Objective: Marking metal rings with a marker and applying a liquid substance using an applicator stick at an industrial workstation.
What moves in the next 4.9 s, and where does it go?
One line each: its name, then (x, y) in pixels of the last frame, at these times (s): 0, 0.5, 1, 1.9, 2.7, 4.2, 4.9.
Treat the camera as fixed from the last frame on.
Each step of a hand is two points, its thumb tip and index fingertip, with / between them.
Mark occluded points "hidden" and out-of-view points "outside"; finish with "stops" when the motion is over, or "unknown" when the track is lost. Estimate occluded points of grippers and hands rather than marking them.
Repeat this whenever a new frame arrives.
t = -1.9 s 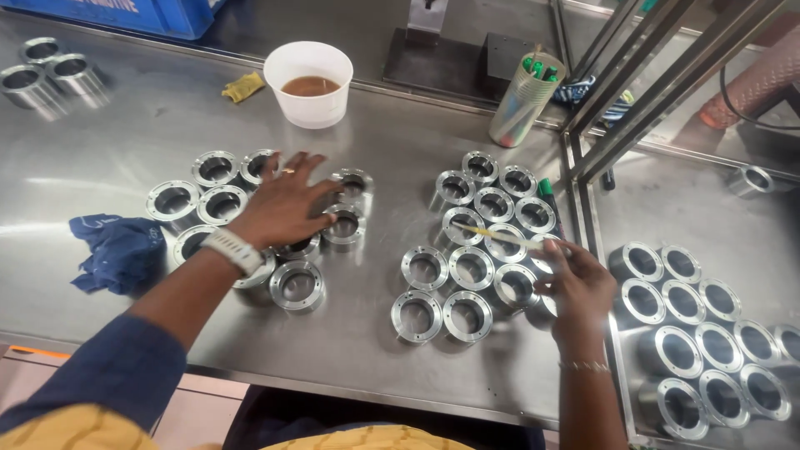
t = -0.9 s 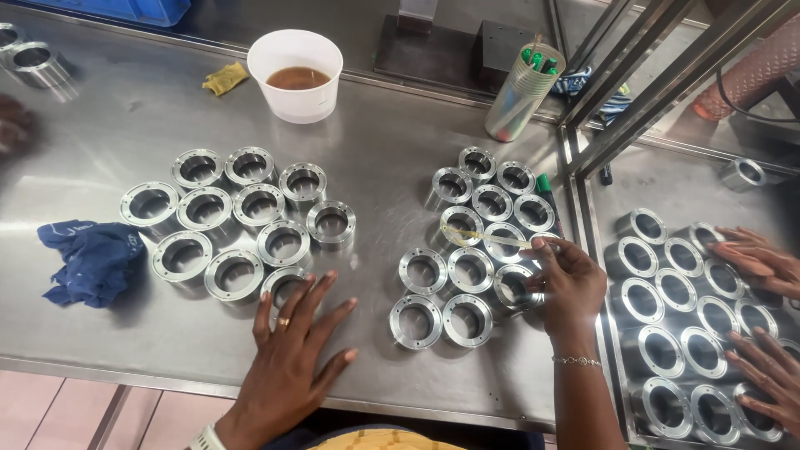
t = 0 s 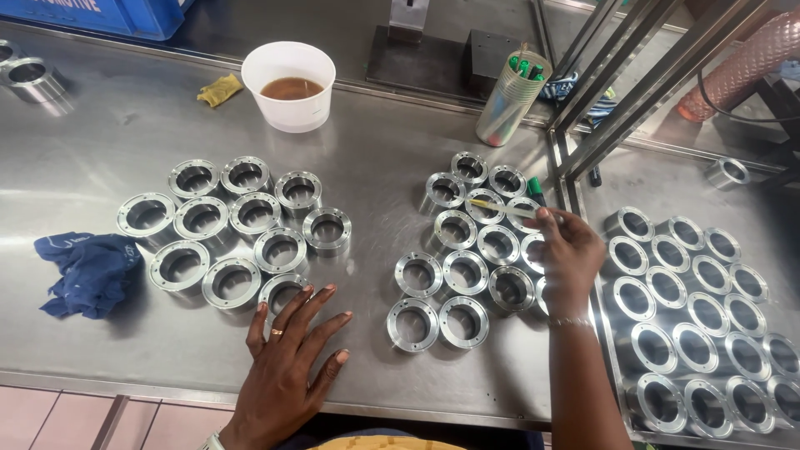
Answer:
thin applicator stick: (510, 210) (512, 225) (522, 256) (542, 283) (522, 286) (485, 266) (456, 271)
right hand: (543, 209)/(540, 212) (553, 228)/(552, 229) (562, 259)/(561, 258) (585, 286)/(586, 285) (567, 288)/(565, 286) (523, 266)/(526, 265) (492, 269)/(494, 266)

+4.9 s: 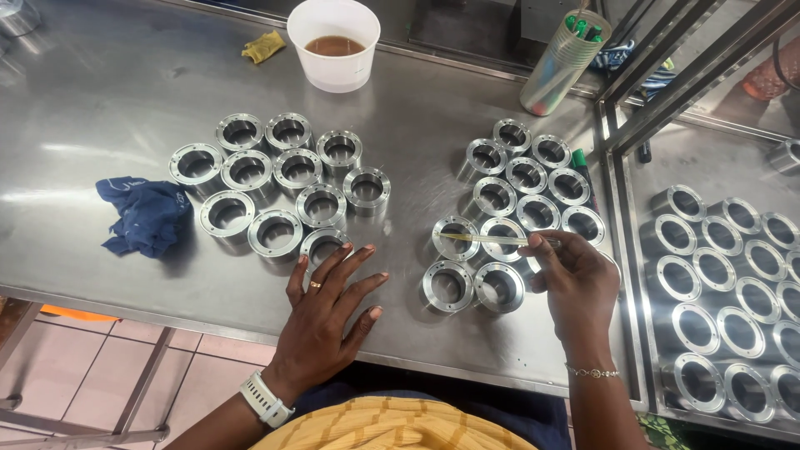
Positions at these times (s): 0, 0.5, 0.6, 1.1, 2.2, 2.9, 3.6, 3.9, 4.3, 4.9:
thin applicator stick: (494, 239) (526, 262) (525, 264) (523, 262) (529, 281) (511, 300) (531, 295) (547, 291) (546, 291) (571, 279)
right hand: (533, 238)/(534, 236) (578, 264)/(578, 262) (576, 265)/(576, 261) (572, 265)/(573, 262) (579, 283)/(580, 278) (565, 298)/(566, 290) (581, 298)/(579, 294) (599, 293)/(599, 289) (597, 294)/(598, 292) (627, 282)/(627, 281)

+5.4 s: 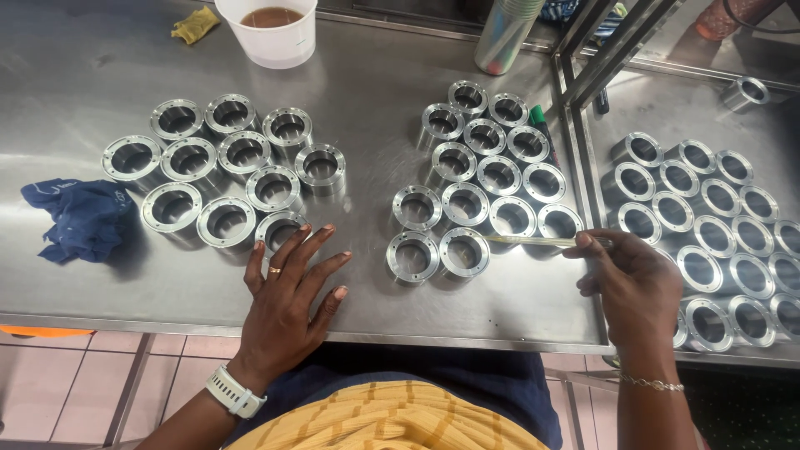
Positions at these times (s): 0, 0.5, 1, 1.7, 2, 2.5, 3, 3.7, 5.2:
thin applicator stick: (535, 240) (544, 264) (549, 261) (591, 240) (588, 240) (570, 233) (572, 230) (473, 112) (495, 132)
steel ring: (320, 167) (320, 167) (320, 167) (320, 167) (320, 167) (264, 137) (267, 129) stops
steel ring: (281, 234) (281, 234) (281, 234) (281, 234) (253, 257) (207, 295) (221, 286) stops
steel ring: (416, 209) (416, 209) (416, 209) (400, 198) (363, 194) (305, 186) (247, 178) stops
steel ring: (465, 204) (465, 204) (465, 204) (448, 208) (386, 198) (294, 178) (297, 164) stops
steel ring: (412, 256) (412, 256) (412, 256) (321, 251) (284, 248) (223, 245) (232, 231) stops
steel ring: (464, 252) (464, 252) (464, 252) (438, 255) (362, 239) (278, 223) (288, 217) stops
steel ring: (452, 164) (452, 164) (452, 164) (452, 164) (452, 164) (452, 164) (455, 169) (350, 181) (341, 183)
left hand: (344, 291)/(346, 258) (344, 291)/(346, 258) (398, 279)/(397, 232) (434, 253)/(432, 208) (366, 232)/(369, 192) (277, 207)/(283, 171) (445, 173)/(438, 122) (336, 176)/(316, 97) (324, 284)/(324, 251)
right hand: (582, 240)/(583, 237) (597, 260)/(596, 258) (601, 261)/(601, 258) (648, 250)/(641, 246) (644, 250)/(638, 247) (632, 244)/(623, 240) (636, 240)/(623, 234) (508, 103)/(507, 109) (527, 124)/(527, 129)

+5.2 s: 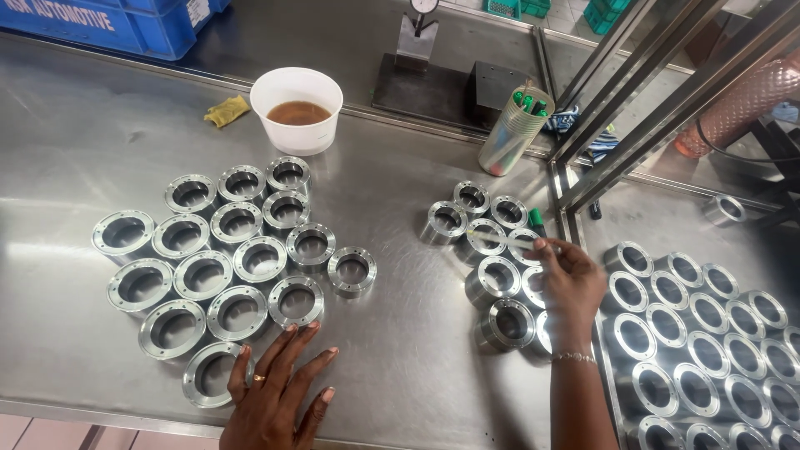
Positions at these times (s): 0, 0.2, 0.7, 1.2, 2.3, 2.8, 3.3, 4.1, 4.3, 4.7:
thin applicator stick: (506, 240) (501, 244) (505, 240) (505, 205) (529, 208) (532, 207) (517, 223) (557, 215) (555, 222) (549, 221)
steel ring: (310, 245) (310, 245) (310, 245) (310, 245) (310, 245) (310, 245) (310, 245) (310, 245) (310, 245) (293, 249)
steel ring: (296, 302) (296, 302) (296, 302) (296, 302) (296, 302) (296, 302) (296, 302) (296, 302) (296, 302) (282, 319)
steel ring: (351, 271) (351, 271) (351, 271) (351, 271) (351, 271) (351, 271) (351, 271) (351, 271) (351, 290) (352, 329)
steel ring: (471, 198) (471, 198) (471, 198) (471, 198) (471, 198) (471, 198) (471, 198) (461, 205) (411, 219) (354, 236)
left hand: (325, 390)/(329, 352) (326, 391)/(328, 351) (327, 391)/(330, 352) (340, 388)/(313, 324) (465, 290)/(448, 236) (466, 290)/(449, 237) (467, 291)/(450, 238) (448, 224)/(448, 206) (404, 241)/(398, 217) (370, 277)/(347, 237)
right hand: (538, 238)/(537, 241) (533, 244)/(532, 246) (540, 238)/(538, 240) (531, 198)/(530, 203) (563, 208)/(561, 213) (562, 210)/(561, 214) (550, 223)/(551, 225) (587, 224)/(585, 223) (584, 228)/(581, 228) (582, 230)/(581, 232)

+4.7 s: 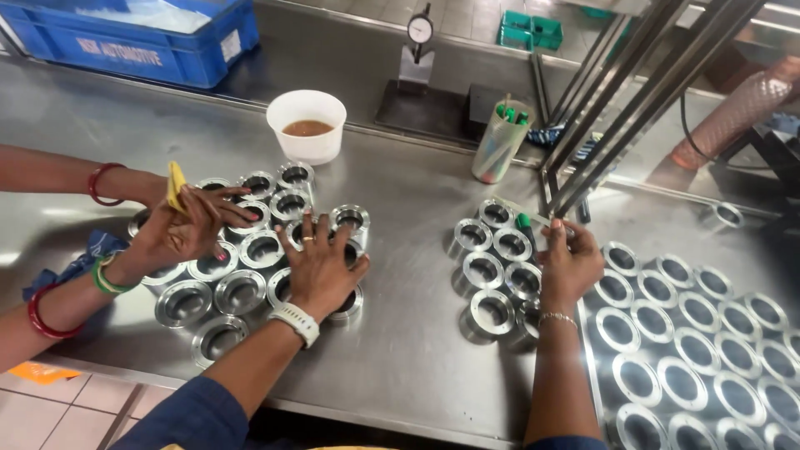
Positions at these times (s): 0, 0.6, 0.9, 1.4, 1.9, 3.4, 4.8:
thin applicator stick: (528, 212) (518, 216) (514, 217) (512, 214) (535, 212) (503, 241) (326, 121)
steel ring: (221, 341) (186, 336) (169, 333) (170, 317) stops
steel ring: (262, 250) (188, 232) (150, 222) (127, 204) stops
steel ring: (300, 235) (231, 206) (189, 192) (145, 173) stops
steel ring: (240, 292) (156, 272) (122, 263) (108, 242) stops
steel ring: (285, 289) (224, 273) (193, 265) (142, 252) (155, 244) stops
steel ring: (345, 302) (261, 280) (227, 260) (212, 248) (204, 228) stops
steel ring: (350, 222) (274, 215) (234, 204) (187, 179) (191, 174) stops
left hand: (365, 261)/(347, 226) (267, 241)/(260, 214) (223, 221)/(213, 199) (233, 217)/(214, 184) (321, 346)/(318, 306) (293, 308)/(284, 271) (296, 306)/(285, 271)
right hand: (556, 219)/(558, 223) (545, 219)/(546, 222) (544, 220)/(545, 224) (541, 219)/(545, 223) (558, 215)/(559, 221) (526, 239)/(529, 241) (332, 111)/(343, 112)

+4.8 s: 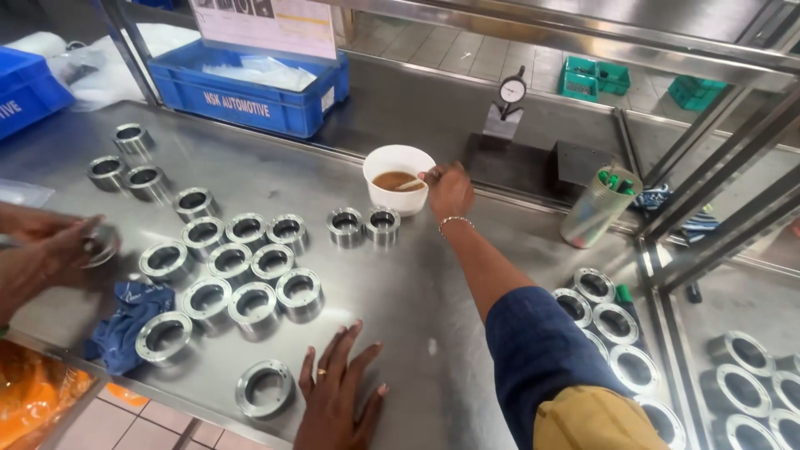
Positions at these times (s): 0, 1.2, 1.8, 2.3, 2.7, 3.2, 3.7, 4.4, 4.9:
thin applicator stick: (414, 183) (658, 325) (650, 322) (658, 328) (654, 335) (652, 336) (637, 345) (616, 315) (602, 330)
right hand: (421, 173)/(431, 175) (711, 339)/(710, 343) (694, 330)/(696, 335) (707, 343)/(708, 347) (700, 348)/(702, 351) (694, 347)/(701, 351) (681, 355)/(687, 358) (651, 322)/(659, 327) (646, 340)/(653, 341)

